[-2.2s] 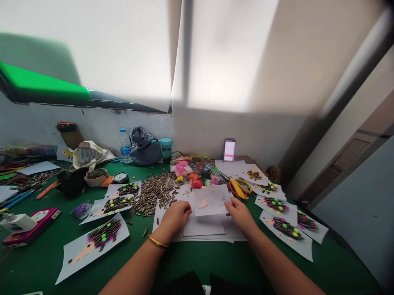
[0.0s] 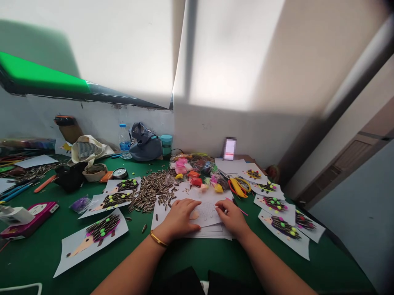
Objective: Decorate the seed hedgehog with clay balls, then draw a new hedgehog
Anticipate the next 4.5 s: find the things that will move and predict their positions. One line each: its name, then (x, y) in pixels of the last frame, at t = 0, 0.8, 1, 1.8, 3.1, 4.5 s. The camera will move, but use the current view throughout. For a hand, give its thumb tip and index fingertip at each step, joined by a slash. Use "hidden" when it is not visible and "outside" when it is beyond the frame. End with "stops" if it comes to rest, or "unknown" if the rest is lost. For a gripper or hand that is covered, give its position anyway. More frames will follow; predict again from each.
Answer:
left hand: (199, 229)/(202, 203) (200, 228)/(200, 202) (199, 227)/(200, 202) (199, 227)/(200, 211) (199, 227)/(200, 208) (187, 206)/(192, 197)
right hand: (218, 207)/(215, 207) (222, 224)/(216, 219) (219, 225)/(214, 213) (221, 221)/(215, 217) (222, 223)/(216, 222) (215, 208)/(211, 209)

